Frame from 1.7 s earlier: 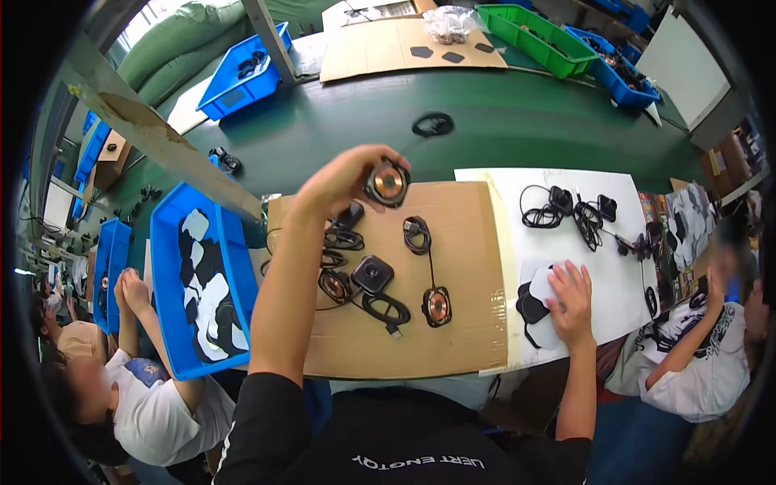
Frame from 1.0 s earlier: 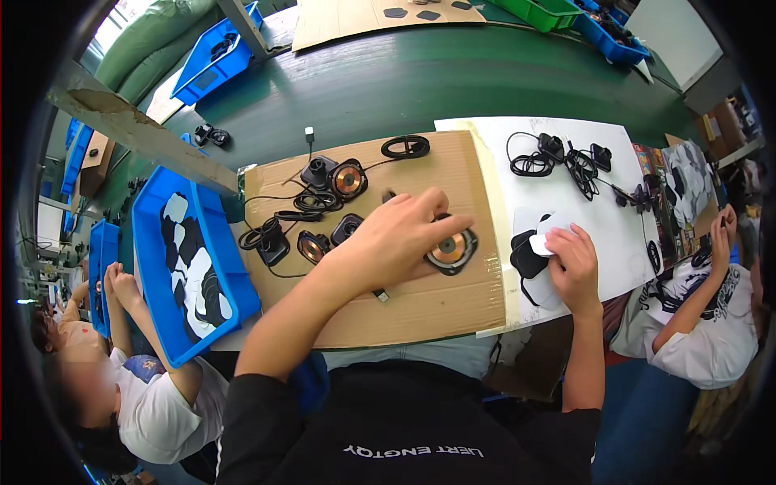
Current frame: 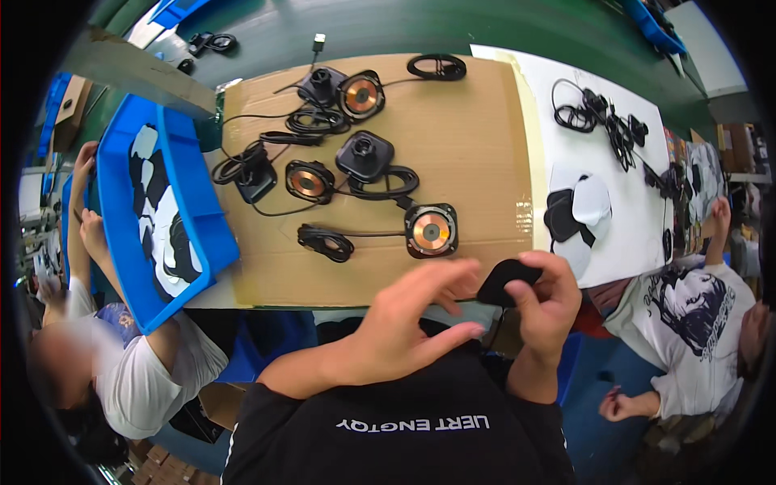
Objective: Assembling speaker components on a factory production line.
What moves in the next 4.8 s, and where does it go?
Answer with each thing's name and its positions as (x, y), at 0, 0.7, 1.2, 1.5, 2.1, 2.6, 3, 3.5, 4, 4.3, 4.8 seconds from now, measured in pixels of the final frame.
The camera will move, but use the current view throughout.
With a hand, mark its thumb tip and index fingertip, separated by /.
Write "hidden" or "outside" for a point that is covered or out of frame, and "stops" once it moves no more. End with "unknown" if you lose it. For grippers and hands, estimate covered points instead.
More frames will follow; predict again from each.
black square module with copper coil and cable: (430, 230) (430, 230) (430, 230) (430, 230) (430, 230) (444, 237) (431, 212) (414, 213) (414, 222) (412, 220) (415, 212)
black adhesive pad: (507, 283) (527, 325) (528, 328) (527, 326) (614, 383) (560, 337) (528, 211) (485, 120) (464, 189) (451, 183) (451, 175)
white backing paper: hidden (515, 307) (520, 310) (520, 310) (536, 337) hidden hidden hidden hidden hidden hidden
left hand: (465, 306)/(465, 256) (512, 335)/(516, 334) (517, 333)/(519, 338) (518, 332)/(520, 338) (525, 331)/(523, 335) (452, 251)/(471, 218) (419, 232)/(417, 194) (406, 239)/(416, 187) (406, 245)/(420, 187) (408, 242)/(417, 178) (411, 235)/(410, 171)
right hand: (505, 281)/(520, 245) (513, 334)/(506, 294) (520, 336)/(515, 295) (519, 336)/(516, 295) (614, 387)/(619, 385) (575, 317)/(583, 313) (529, 206)/(538, 201) (470, 195)/(459, 158) (448, 211)/(447, 200) (447, 198)/(450, 178) (443, 191)/(453, 179)

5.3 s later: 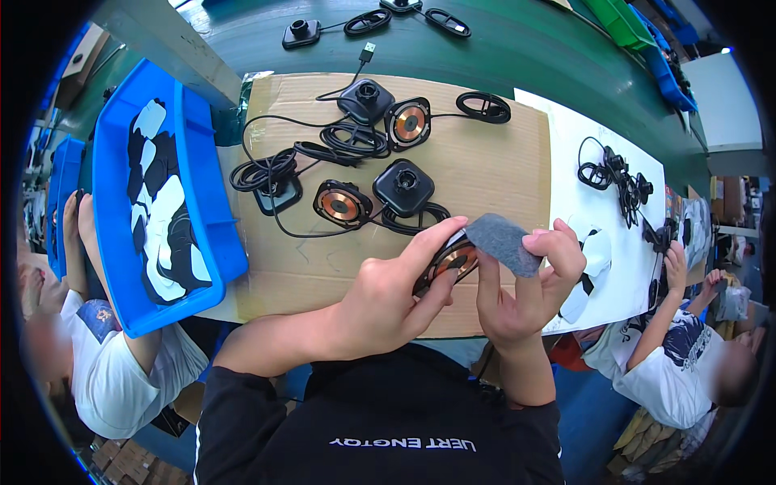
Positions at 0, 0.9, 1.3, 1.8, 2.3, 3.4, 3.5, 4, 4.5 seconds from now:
black square module with copper coil and cable: (450, 262) (435, 236) (418, 238) (447, 240) (439, 203) (414, 191) (420, 204) (473, 264) (464, 249)
black adhesive pad: (503, 244) (617, 282) (608, 397) (593, 320) (545, 265) (442, 266) (445, 280) (599, 316) (532, 299)
left hand: (444, 282)/(459, 221) (430, 258)/(433, 200) (423, 258)/(420, 197) (433, 267)/(448, 193) (425, 269)/(447, 256) (424, 271)/(432, 258) (424, 280)/(432, 268) (465, 281)/(483, 226) (443, 264)/(452, 210)
right hand: (491, 248)/(503, 238) (594, 300)/(600, 295) (591, 407)/(593, 413) (584, 332)/(594, 330) (522, 293)/(551, 281) (536, 386)/(537, 381) (545, 368)/(549, 360) (615, 322)/(609, 311) (555, 285)/(541, 280)

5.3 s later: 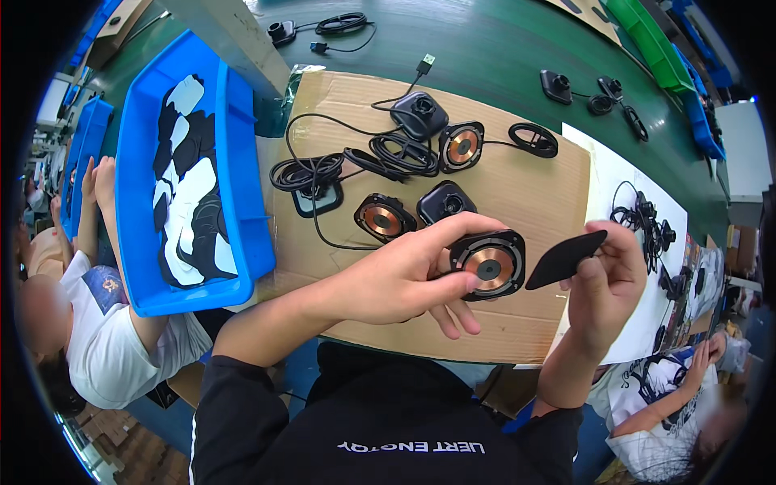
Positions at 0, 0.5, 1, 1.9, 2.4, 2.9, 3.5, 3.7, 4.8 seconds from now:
black adhesive pad: (565, 259) (506, 274) (501, 281) (495, 280) (493, 279) (494, 282) (492, 283) (489, 281) (480, 276)
left hand: (472, 285)/(499, 237) (456, 302)/(502, 232) (456, 301)/(501, 233) (449, 306)/(501, 243) (448, 305)/(500, 241) (449, 304)/(500, 244) (455, 305)/(501, 246) (461, 293)/(498, 251) (465, 285)/(490, 252)
right hand: (570, 263)/(585, 228) (526, 282)/(531, 259) (523, 284)/(526, 263) (516, 284)/(518, 262) (513, 282)/(517, 263) (513, 285)/(516, 270) (513, 287)/(515, 273) (511, 286)/(511, 271) (559, 261)/(558, 252)

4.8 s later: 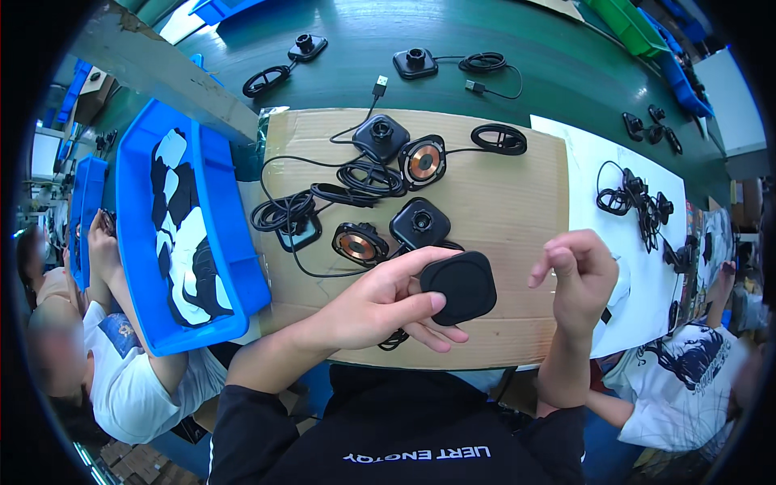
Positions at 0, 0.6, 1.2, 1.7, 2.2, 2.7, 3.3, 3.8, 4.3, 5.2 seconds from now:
black square module with copper coil and cable: (458, 287) (470, 312) (559, 416) hidden hidden hidden hidden hidden hidden hidden
black square module with copper coil and cable: (424, 161) (424, 161) (424, 161) (424, 161) (424, 161) (421, 155) (425, 337) (464, 327) stops
black adhesive pad: (458, 287) (470, 312) (559, 416) hidden hidden hidden hidden hidden hidden hidden
black adhesive pad: hidden hidden hidden hidden hidden (606, 275) (612, 286) (539, 341) (532, 384) (543, 406)
white backing paper: hidden hidden hidden hidden hidden hidden hidden hidden (527, 371) (535, 393)
left hand: (442, 298)/(467, 262) (459, 328)/(477, 287) (551, 434)/(561, 406) (544, 442)/(567, 427) (575, 256)/(589, 223) (418, 144)/(419, 118) (411, 340)/(397, 321) (441, 378)/(449, 366) (515, 395)/(522, 394) (530, 414)/(531, 413)
right hand: (538, 260)/(535, 252) (498, 316)/(498, 294) (548, 434)/(552, 427) (459, 446)/(465, 447) (596, 352)/(605, 338) (588, 299)/(598, 275) (614, 290)/(616, 279) (537, 342)/(550, 313) (509, 396)/(527, 354) (529, 412)/(531, 376)

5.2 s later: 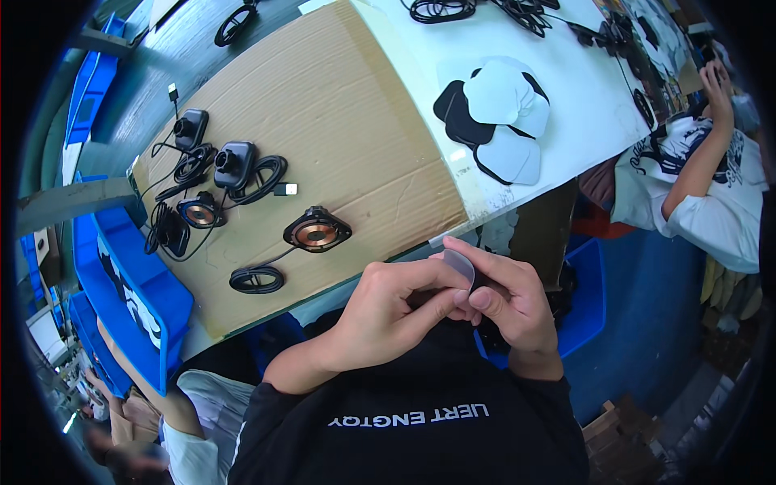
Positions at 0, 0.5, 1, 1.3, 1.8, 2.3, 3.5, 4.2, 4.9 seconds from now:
black square module with copper coil and cable: (316, 232) (316, 232) (316, 232) (322, 219) (246, 195) (258, 185) (259, 193) (265, 185) (263, 187)
black adhesive pad: (477, 281) (611, 278) (572, 254) (427, 182) (304, 87) (266, 102) (288, 165) (276, 196) (271, 197)
white backing paper: (457, 267) (526, 263) hidden hidden hidden hidden hidden hidden hidden
left hand: (462, 299)/(466, 297) (508, 262)/(510, 269) (464, 295)/(475, 272) (319, 231)/(303, 196) (244, 203)/(261, 175) (254, 201)/(275, 161) (253, 238)/(267, 145) (257, 255)/(271, 146) (256, 254)/(268, 148)
right hand: (464, 296)/(444, 247) (607, 286)/(615, 283) (575, 261)/(589, 256) (450, 167)/(463, 152) (297, 69)/(305, 56) (255, 88)/(261, 57) (289, 145)/(283, 125) (282, 173)/(276, 162) (280, 176)/(270, 166)

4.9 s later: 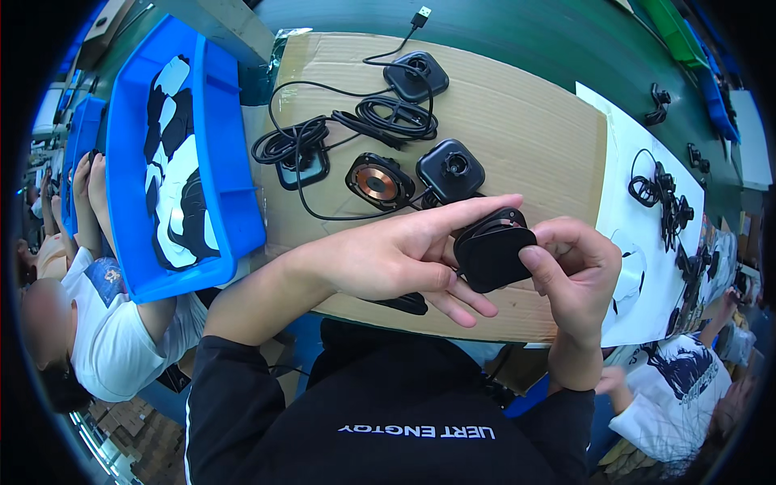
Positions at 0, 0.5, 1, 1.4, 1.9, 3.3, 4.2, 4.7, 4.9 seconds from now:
black square module with copper coil and cable: (491, 238) (493, 246) (494, 249) (493, 259) (484, 240) (497, 258) (551, 423) hidden hidden
black square module with copper coil and cable: (416, 76) (416, 76) (416, 76) (416, 76) (416, 76) (416, 76) (396, 63) (387, 4) outside
black adhesive pad: (497, 257) (496, 263) (494, 257) (493, 259) (483, 239) (496, 257) (551, 423) hidden hidden
left hand: (427, 283)/(509, 201) (462, 281)/(513, 207) (469, 264)/(508, 227) (478, 260)/(507, 235) (464, 217)/(493, 222) (481, 261)/(506, 233) (390, 81)/(390, 50) (390, 15)/(383, 1) outside
right hand: (523, 252)/(524, 238) (521, 261)/(526, 249) (516, 256)/(523, 239) (508, 237)/(508, 201) (521, 234)/(496, 192) (507, 227)/(498, 223) (570, 425)/(561, 421) (502, 410)/(508, 407) (567, 375)/(577, 368)

